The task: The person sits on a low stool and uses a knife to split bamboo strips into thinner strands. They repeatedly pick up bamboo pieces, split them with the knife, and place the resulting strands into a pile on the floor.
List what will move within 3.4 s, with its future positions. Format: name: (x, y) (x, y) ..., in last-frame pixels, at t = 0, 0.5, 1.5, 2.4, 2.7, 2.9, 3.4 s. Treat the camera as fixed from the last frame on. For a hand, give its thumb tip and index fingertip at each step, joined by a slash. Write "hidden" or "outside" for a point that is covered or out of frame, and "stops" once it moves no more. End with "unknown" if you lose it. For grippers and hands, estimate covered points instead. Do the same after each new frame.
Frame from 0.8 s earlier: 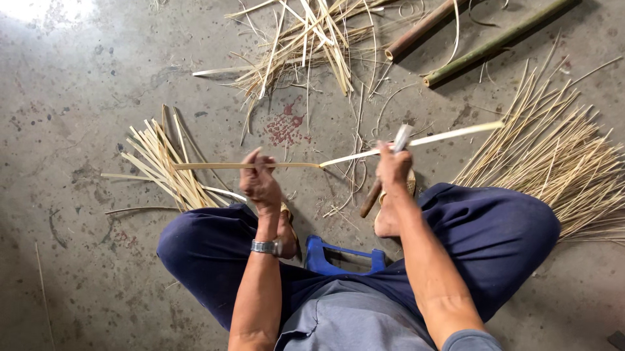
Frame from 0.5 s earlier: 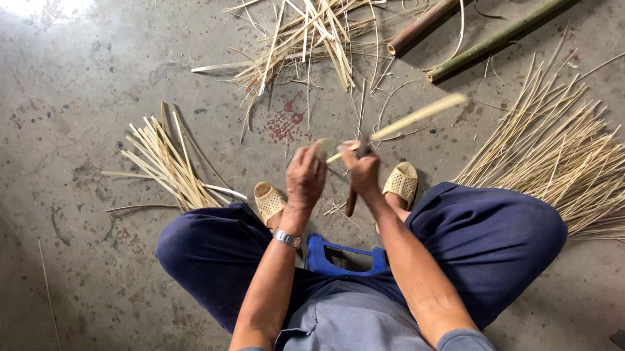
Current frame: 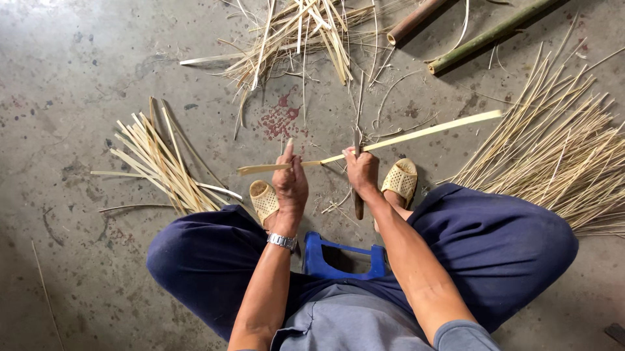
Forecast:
knife with wooden handle: (357, 174) (377, 177) (385, 170) (383, 195) (406, 200) (411, 231) (477, 229)
thin tan bamboo strip: (280, 167) (269, 173) (129, 179) (160, 186) (201, 178) (211, 184) (279, 175)
pale flat bamboo strip: (410, 136) (431, 145) (407, 115) (335, 165) stops
left hand: (296, 158)/(290, 142) (283, 165)/(278, 149) (202, 165)/(193, 144) (166, 175)/(168, 160) (157, 175)/(169, 162) (163, 174)/(175, 162) (201, 166)/(209, 157)
right hand: (347, 150)/(348, 153) (369, 153)/(369, 155) (371, 142)/(381, 146) (364, 165)/(362, 168) (374, 199)/(373, 191) (372, 221)/(377, 211) (480, 200)/(480, 199)

